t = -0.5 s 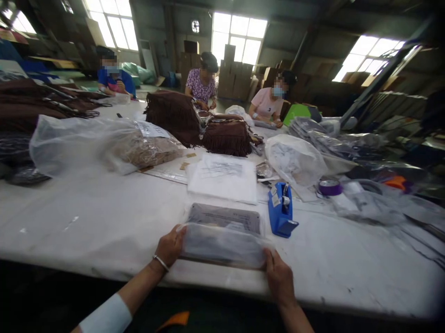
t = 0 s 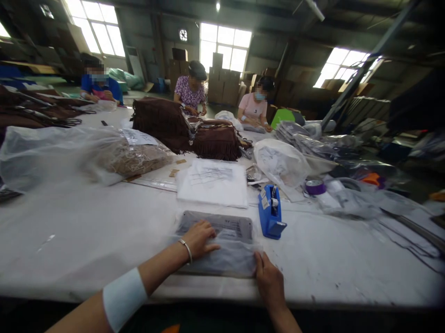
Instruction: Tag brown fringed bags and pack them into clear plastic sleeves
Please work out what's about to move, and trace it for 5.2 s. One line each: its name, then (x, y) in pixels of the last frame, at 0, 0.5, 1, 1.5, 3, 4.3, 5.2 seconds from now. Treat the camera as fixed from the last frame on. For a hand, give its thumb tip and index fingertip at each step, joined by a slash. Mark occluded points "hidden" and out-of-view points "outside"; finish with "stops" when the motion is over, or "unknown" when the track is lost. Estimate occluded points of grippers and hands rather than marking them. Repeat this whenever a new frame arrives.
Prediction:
grey bag in clear plastic sleeve: (218, 245) (216, 231) (220, 240) (219, 239) (218, 242) (219, 244) (209, 245)
left hand: (218, 245)/(215, 238) (215, 243)/(212, 239) (219, 234)/(214, 235) (220, 232)/(214, 235) (220, 232)/(215, 234) (219, 234)/(215, 235) (188, 240)/(184, 241)
right hand: (257, 255)/(255, 258) (260, 250)/(254, 254) (259, 241)/(258, 243) (293, 227)/(288, 226) (245, 232)/(241, 211) (241, 230)/(230, 212) (214, 226)/(217, 233)

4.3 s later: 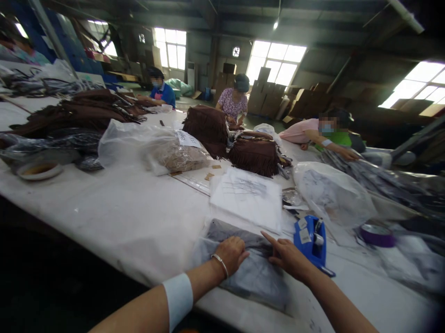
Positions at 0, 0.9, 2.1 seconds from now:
grey bag in clear plastic sleeve: (245, 265) (238, 264) (239, 258)
left hand: (248, 255)/(243, 254) (217, 250)/(212, 249) (228, 249)/(234, 235)
right hand: (271, 259)/(262, 233) (247, 245)/(248, 253) (250, 257)/(253, 238)

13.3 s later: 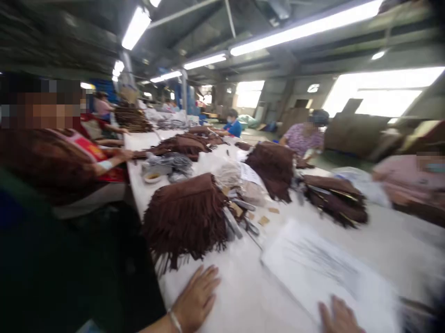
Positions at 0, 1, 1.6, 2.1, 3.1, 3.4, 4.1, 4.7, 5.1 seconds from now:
right hand: (308, 290)/(315, 278) (356, 319)/(359, 307) unknown

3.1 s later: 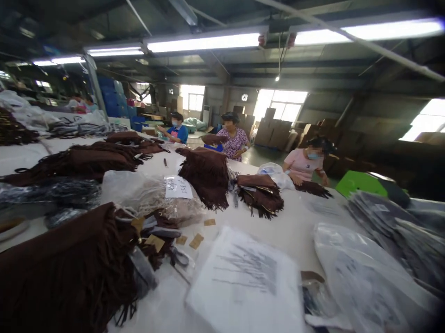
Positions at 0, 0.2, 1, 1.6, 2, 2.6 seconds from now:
small stack of brown fringed bags: (259, 193) (259, 193) (259, 193) (261, 194) (262, 196) (266, 205)

